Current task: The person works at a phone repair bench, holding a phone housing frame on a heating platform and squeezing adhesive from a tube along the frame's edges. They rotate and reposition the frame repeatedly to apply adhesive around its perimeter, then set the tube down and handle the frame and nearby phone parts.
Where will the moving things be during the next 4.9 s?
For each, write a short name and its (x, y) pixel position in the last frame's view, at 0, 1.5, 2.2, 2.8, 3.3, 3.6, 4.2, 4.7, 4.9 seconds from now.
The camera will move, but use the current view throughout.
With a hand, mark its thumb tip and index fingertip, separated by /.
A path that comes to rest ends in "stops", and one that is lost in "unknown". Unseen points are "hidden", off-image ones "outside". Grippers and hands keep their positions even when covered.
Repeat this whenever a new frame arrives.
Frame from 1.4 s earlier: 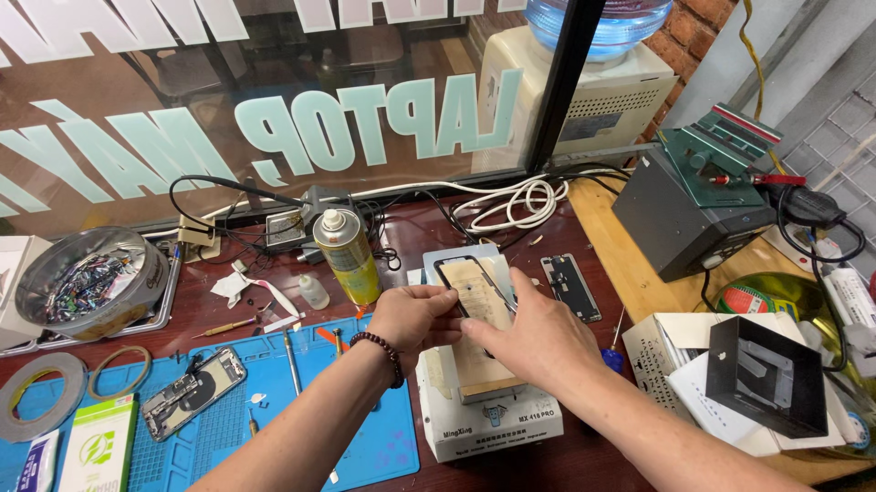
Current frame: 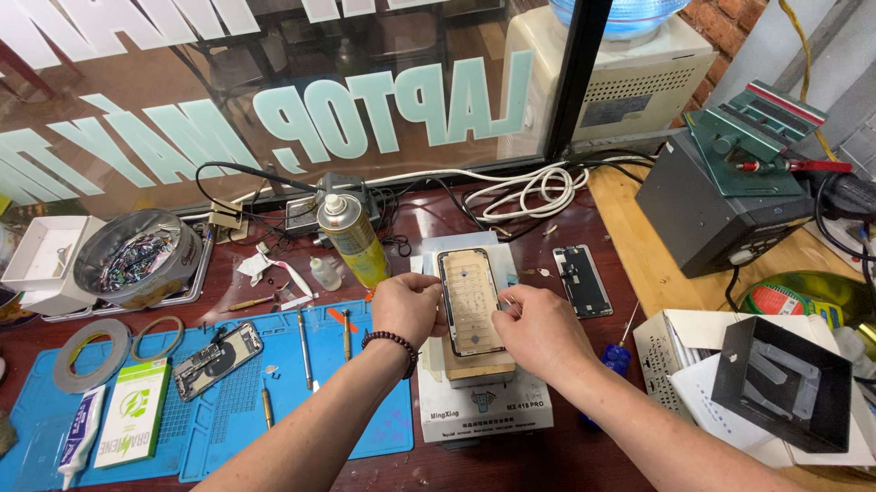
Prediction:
blue and white adhesive tube: (82, 429) (82, 429) (75, 389) (55, 381) (338, 274) (501, 281) (507, 243) (484, 247) (505, 245)
small white tube cap: (67, 481) (67, 481) hidden hidden hidden (426, 314) (425, 263) (408, 266) (371, 298)
left hand: (440, 286)/(440, 287) (305, 347)/(302, 352) (79, 402)/(46, 397) (62, 397)/(42, 391) (316, 317)/(304, 278) (431, 318)/(433, 310) (430, 260)/(433, 265) (402, 266)/(412, 286) (345, 302)/(355, 302)
right hand: (499, 315)/(504, 297) (315, 332)/(327, 320) (231, 322)/(237, 325) (220, 320)/(227, 318) (297, 280)/(298, 294) (479, 269)/(464, 282) (483, 239)/(472, 246) (454, 246)/(447, 254) (477, 241)/(470, 249)

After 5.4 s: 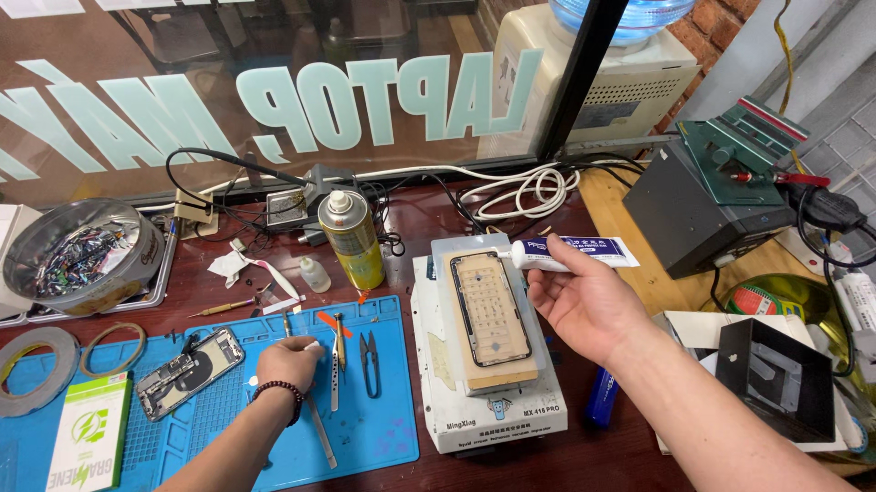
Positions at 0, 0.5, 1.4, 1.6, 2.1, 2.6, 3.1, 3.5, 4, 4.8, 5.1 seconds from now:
blue and white adhesive tube: (574, 253) (584, 247) (397, 278) (396, 331) (465, 349) (321, 309) (248, 296) (235, 284) (223, 298) (271, 301) (310, 346)
crumpled white tissue: (229, 267) (229, 267) (229, 267) (229, 267) (229, 267) (229, 267) (247, 261) (248, 262) (260, 256) (309, 261) (316, 258)
left hand: (319, 350)/(315, 346) (395, 299)/(395, 297) (361, 238)/(363, 247) (356, 278)/(362, 305) (369, 298)/(394, 320) (296, 295)/(310, 307) (219, 263)/(217, 258) (227, 262)/(226, 265) (242, 259)/(246, 261) (289, 262)/(295, 279) (292, 259)/(289, 279)
right hand: (556, 239)/(546, 249) (567, 234)/(551, 245) (419, 273)/(429, 306) (393, 325)/(390, 279) (419, 333)/(402, 325) (336, 300)/(332, 299) (290, 296)/(290, 293) (282, 282)/(288, 281) (282, 280)/(288, 287) (324, 304)/(348, 290) (323, 302)/(330, 322)

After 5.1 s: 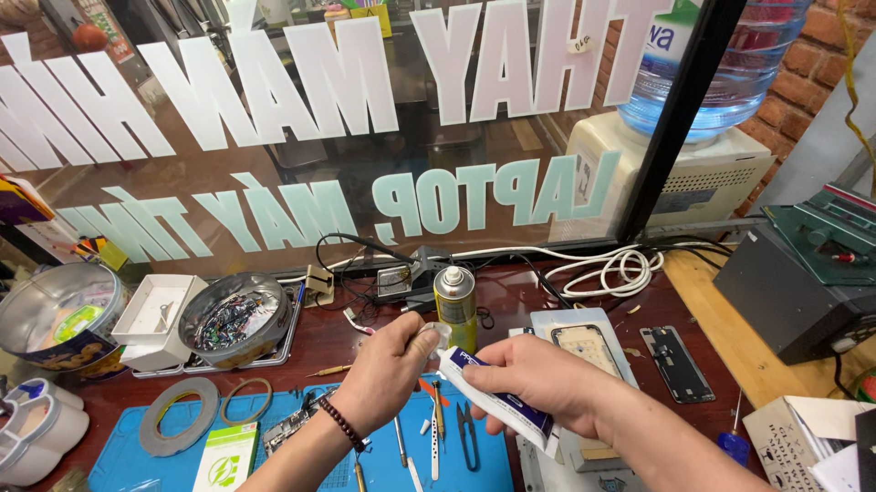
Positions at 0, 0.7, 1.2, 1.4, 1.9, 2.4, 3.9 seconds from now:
blue and white adhesive tube: (497, 398) (492, 366) (493, 337) (489, 345) (497, 364) (500, 375) (466, 376)
crumpled white tissue: (433, 338) (419, 315) (418, 289) (423, 293) (444, 299) (444, 321) (336, 337)
left hand: (433, 335)/(425, 353) (423, 300)/(413, 321) (412, 293)/(428, 293) (422, 299)/(432, 299) (421, 315)/(443, 306) (433, 320)/(438, 328) (328, 316)/(327, 318)
right hand: (464, 373)/(464, 393) (465, 344)/(458, 358) (477, 316)/(472, 309) (468, 322)/(461, 318) (469, 334)/(470, 341) (471, 354)/(464, 366) (450, 373)/(448, 365)

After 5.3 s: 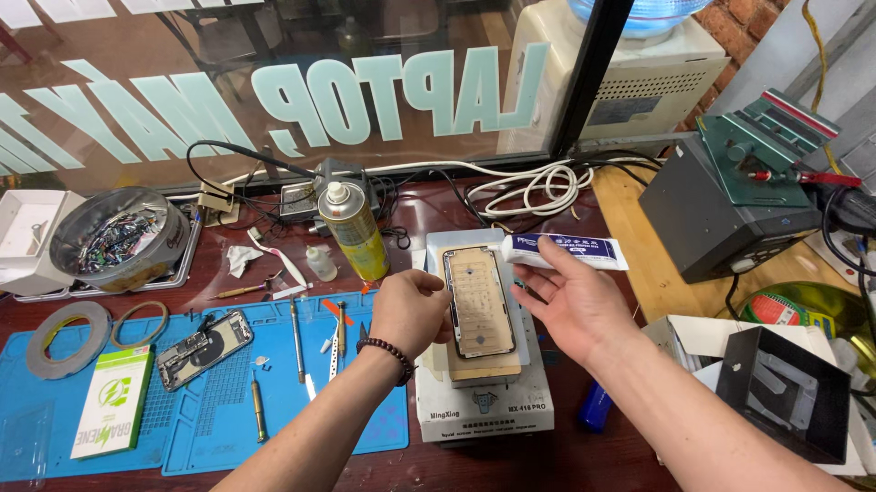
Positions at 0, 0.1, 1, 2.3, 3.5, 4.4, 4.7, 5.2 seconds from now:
black phone bezel frame: (478, 301) (478, 301) (473, 305) (458, 302) (459, 296) stops
blue and white adhesive tube: (564, 251) (560, 253) (548, 257) (499, 223) (498, 225) stops
left hand: (444, 292)/(440, 289) (444, 295)/(440, 292) (444, 295)/(443, 290) (437, 281)/(436, 274) (437, 275)/(433, 273) stops
right hand: (546, 243)/(539, 247) (541, 247)/(533, 250) (527, 252)/(521, 255) (475, 237)/(480, 242) stops

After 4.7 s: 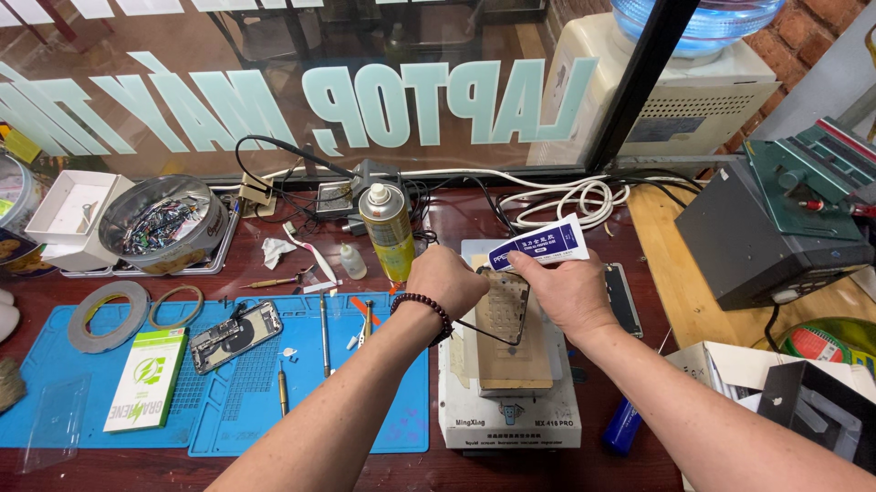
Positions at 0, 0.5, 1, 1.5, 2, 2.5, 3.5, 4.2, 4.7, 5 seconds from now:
blue and white adhesive tube: (538, 245) (542, 246) (541, 246) (543, 246) (544, 245) (542, 244) (546, 246) (558, 251) stops
right hand: (513, 259)/(518, 259) (517, 257)/(520, 263) (515, 258)/(520, 262) (519, 258)/(520, 264) (520, 257)/(524, 263) (518, 255)/(522, 259) (526, 257)/(529, 263) (536, 261)/(539, 269) stops

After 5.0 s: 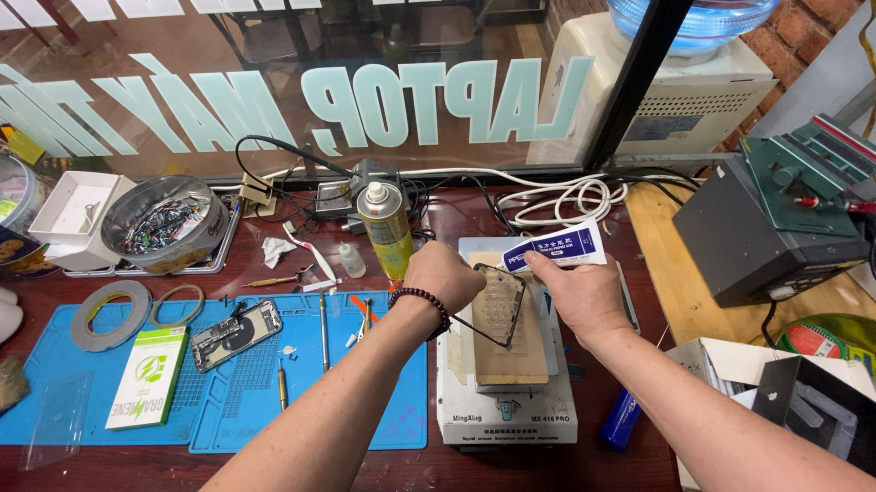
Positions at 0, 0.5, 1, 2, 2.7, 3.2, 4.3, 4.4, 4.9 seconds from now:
black phone bezel frame: (489, 305) (489, 303) (490, 302) (490, 304) (489, 304) (490, 305) (477, 296) (476, 299) (474, 323)
blue and white adhesive tube: (554, 249) (555, 249) (556, 249) (565, 252) (570, 254) (577, 255) (620, 246) (616, 246) (590, 250)
left hand: (473, 280)/(462, 283) (475, 279)/(461, 280) (477, 278)/(461, 280) (473, 279)/(461, 281) (473, 280)/(461, 280) (472, 281)/(462, 282) (467, 272)/(459, 257) (467, 278)/(458, 265) (459, 298)/(454, 277)
right hand: (529, 258)/(533, 262) (531, 260)/(533, 265) (533, 260)/(535, 265) (540, 262)/(542, 262) (547, 264)/(546, 266) (555, 266)/(554, 268) (594, 244)/(592, 239) (591, 244)/(591, 241) (563, 252)/(565, 248)

